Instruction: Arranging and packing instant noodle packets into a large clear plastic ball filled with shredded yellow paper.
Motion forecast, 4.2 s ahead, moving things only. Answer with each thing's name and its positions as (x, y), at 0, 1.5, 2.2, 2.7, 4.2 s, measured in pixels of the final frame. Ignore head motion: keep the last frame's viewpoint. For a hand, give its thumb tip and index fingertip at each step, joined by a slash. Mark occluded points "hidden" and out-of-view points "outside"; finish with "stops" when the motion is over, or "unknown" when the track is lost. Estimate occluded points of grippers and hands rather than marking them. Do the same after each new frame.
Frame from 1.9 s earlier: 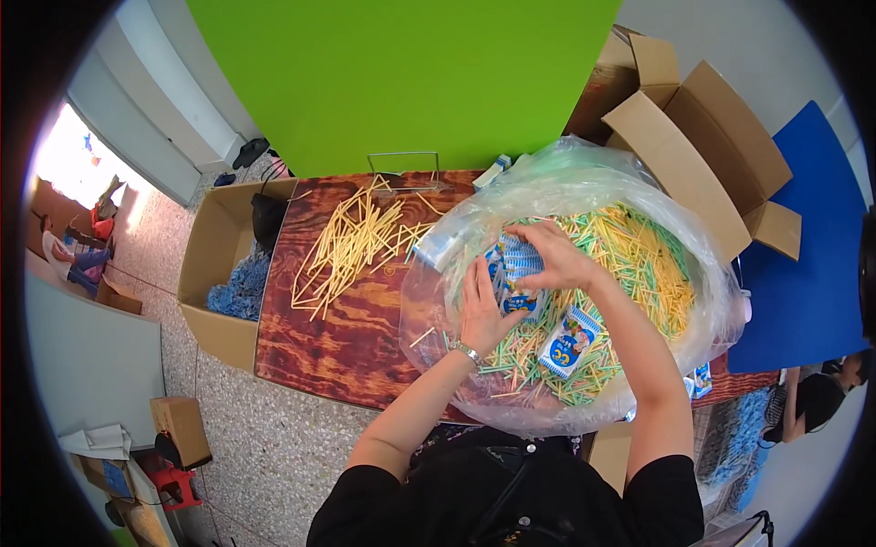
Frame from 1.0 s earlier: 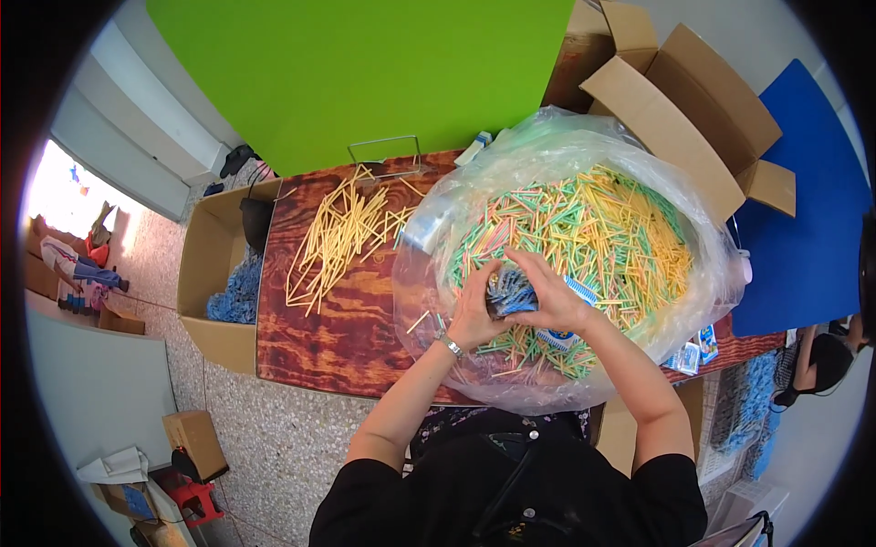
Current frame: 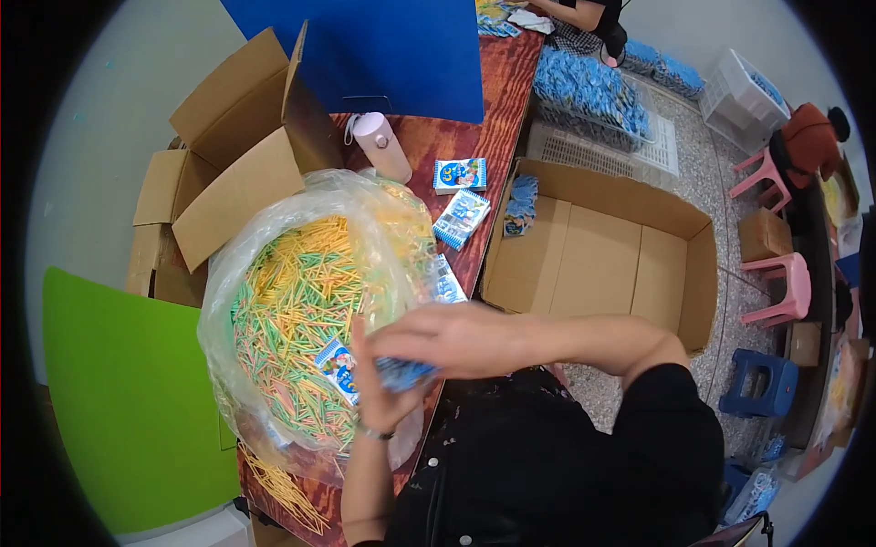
stack of blue snack packets: (404, 372) (531, 240) hidden hidden hidden
blue and white snack packet: (339, 369) (339, 369) (343, 369) (341, 362) (344, 352)
left hand: (438, 376)/(375, 319) (378, 355)/(360, 327) (415, 377)/(403, 363) (352, 382)/(330, 374) (344, 359)/(344, 372)
right hand: (441, 374)/(386, 353) (534, 244)/(544, 240) (347, 344)/(338, 332) (346, 338)/(340, 331) (285, 233)/(283, 225)

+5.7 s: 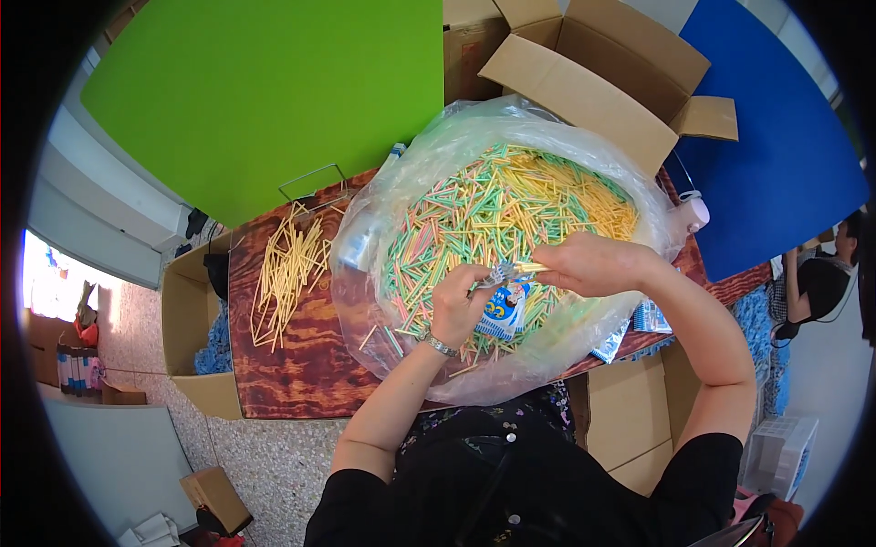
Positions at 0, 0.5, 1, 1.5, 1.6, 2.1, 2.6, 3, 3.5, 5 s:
blue and white snack packet: (495, 276) (493, 275) (501, 283) (485, 275) (482, 271) (440, 230) (433, 242) stops
blue and white snack packet: (502, 309) (502, 309) (502, 309) (502, 309) (502, 309) (500, 297) (507, 284) (500, 270) (493, 269) (459, 257)
left hand: (495, 285)/(487, 275) (489, 284)/(480, 278) (490, 286)/(491, 274) (498, 281)/(494, 263) (485, 277)/(483, 262) (438, 237)/(424, 225) (501, 281)/(493, 265) (503, 275)/(489, 280) (494, 275)/(479, 282) (476, 270)/(472, 255)
right hand: (542, 281)/(550, 269) (546, 270)/(546, 260) (533, 287)/(541, 265) (503, 267)/(509, 255) (507, 247)/(510, 239) (515, 285)/(529, 274) (526, 264)/(526, 255) (526, 222)/(521, 211) (559, 164)/(558, 154) (538, 282)/(541, 281)

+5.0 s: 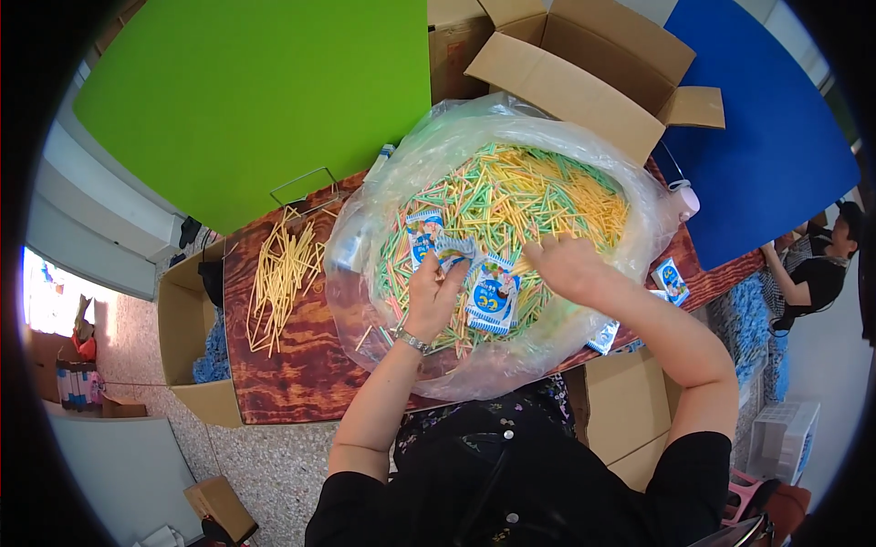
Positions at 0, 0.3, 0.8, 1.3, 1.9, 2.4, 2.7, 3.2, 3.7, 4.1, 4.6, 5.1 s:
blue and white snack packet: (453, 254) (469, 273) (480, 270) (485, 273) (483, 274) (480, 270) (479, 267) (486, 274) (487, 275) (479, 273) (478, 275) (426, 261)
bunch of yellow sticks: (527, 260) (522, 261) (511, 264) (511, 265) (513, 259) (509, 252) (506, 255) (508, 263) (504, 259) (501, 256) (495, 259) hidden
left hand: (470, 266)/(465, 251) (468, 283)/(458, 275) (474, 281)/(464, 275) (470, 290)/(472, 276) (476, 282)/(472, 275) (477, 278)/(466, 279) (473, 279)/(466, 276) (463, 286)/(467, 278) (474, 285)/(473, 268) (477, 284)/(471, 266) (484, 285)/(472, 266) (430, 270)/(422, 268)
right hand: (532, 276)/(535, 275) (529, 275)/(530, 270) (519, 282)/(529, 273) (530, 278)/(539, 266) (544, 268)/(543, 260) (524, 261)/(529, 251) (521, 266)/(527, 255) (532, 273)/(538, 266) (520, 264)/(524, 264) (533, 249)/(511, 235) (521, 247)/(492, 207) (512, 269)/(510, 247)

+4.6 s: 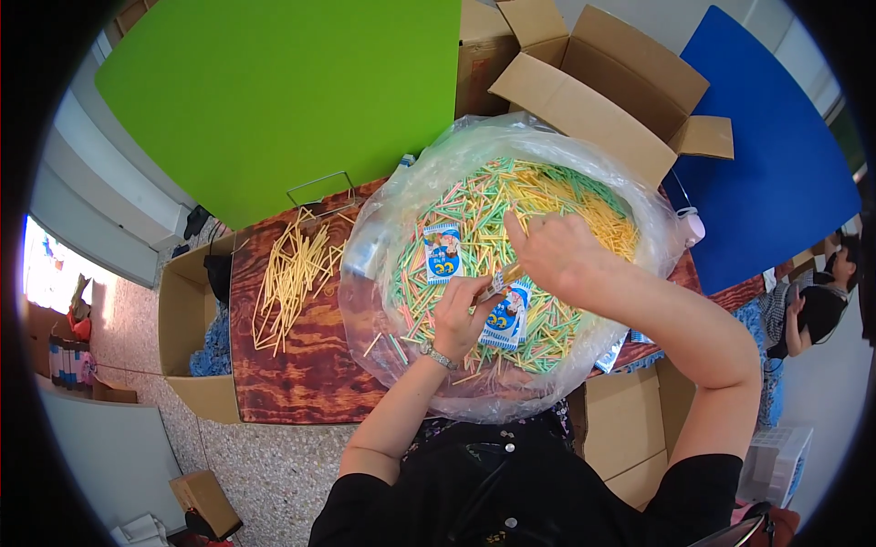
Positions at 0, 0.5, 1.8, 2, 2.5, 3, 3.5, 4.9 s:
blue and white snack packet: (493, 289) (440, 271) (444, 255) stops
blue and white snack packet: (504, 319) (504, 307) (496, 287) (485, 282) (495, 271) (518, 270) (502, 290) (511, 283)
bunch of yellow sticks: hidden hidden hidden hidden (565, 199) (551, 275) hidden (530, 280)
left hand: (498, 298)/(488, 279) (443, 281)/(435, 278) (499, 290)/(484, 296) (488, 292)/(475, 299) (499, 277)/(498, 264) (518, 275)/(524, 263) (498, 296)/(479, 305) (492, 300)/(494, 290)
right hand: (538, 264)/(512, 223) (524, 284)/(523, 263) (569, 192)/(574, 179) (555, 196)/(560, 182) (563, 209)/(563, 219) (546, 278)/(538, 283) (580, 217)/(582, 212) (546, 283)/(550, 280)

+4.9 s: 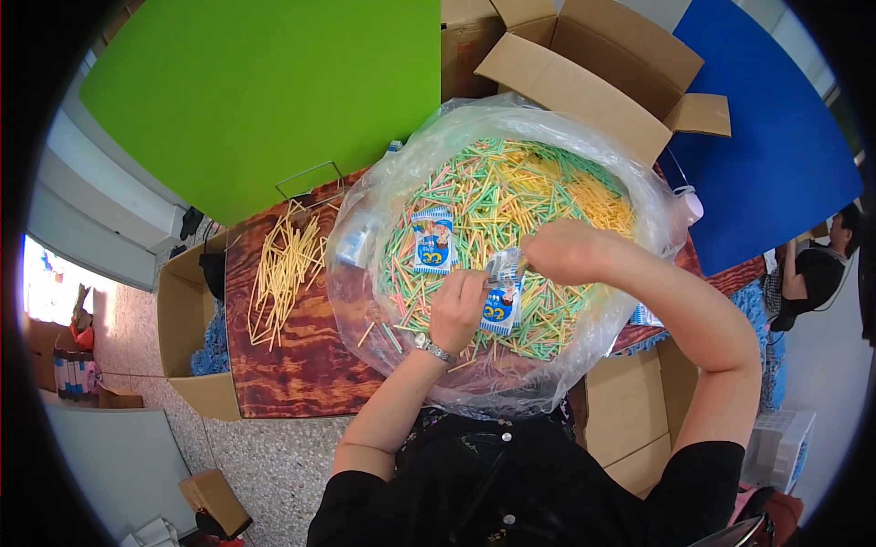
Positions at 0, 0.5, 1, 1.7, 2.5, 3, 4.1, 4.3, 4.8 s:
blue and white snack packet: (501, 267) (474, 265) (444, 258) (455, 256) stops
blue and white snack packet: (498, 305) (498, 305) (498, 305) (505, 291) (546, 301) (511, 279) (510, 272) (502, 271) (512, 243)
bunch of yellow sticks: (521, 264) (474, 262) hidden hidden hidden hidden hidden hidden hidden
left hand: (483, 285)/(484, 275) (479, 281)/(480, 264) (434, 251)/(428, 249) (491, 282)/(484, 266) (524, 296)/(513, 288) (510, 295)/(500, 298) (505, 287)/(501, 282) (495, 287)/(493, 281) (513, 249)/(517, 247)
right hand: (538, 266)/(542, 263) (500, 263)/(488, 247) (506, 258)/(512, 242) (529, 267)/(528, 262) (543, 270)/(536, 253) (531, 259)/(529, 248) (593, 220)/(595, 218) (598, 206)/(599, 200) (563, 252)/(554, 262)

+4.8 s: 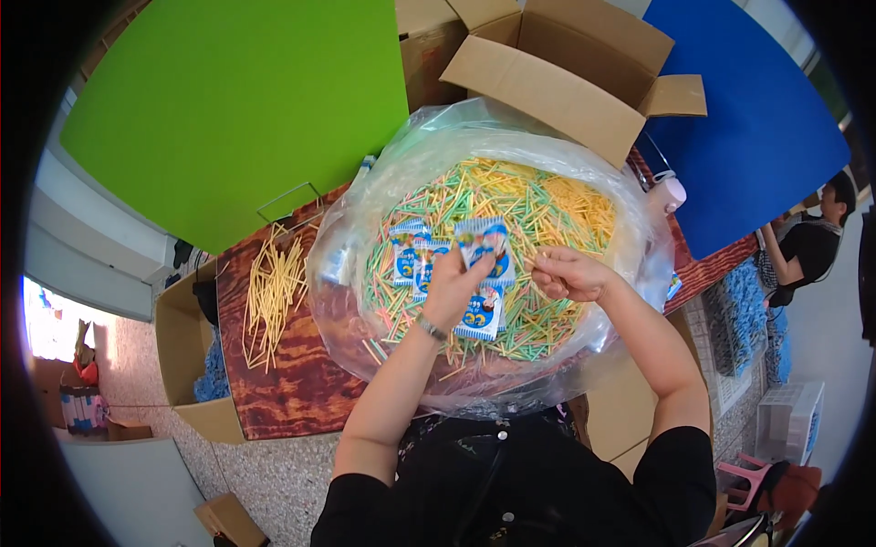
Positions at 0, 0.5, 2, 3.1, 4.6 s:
blue and white snack packet: (485, 250) (482, 254) (471, 274) (475, 290) (475, 286)
bunch of yellow sticks: (535, 261) (520, 296) (541, 210) (530, 249) (502, 272)
left hand: (488, 256)/(492, 253) (492, 261)/(499, 258) (476, 284)/(484, 277) (477, 301)/(472, 292) (475, 297)/(464, 288)
right hand: (539, 253)/(531, 265) (516, 297)/(512, 312) (544, 217)/(541, 212) (524, 259)/(531, 258) (514, 281)/(517, 272)

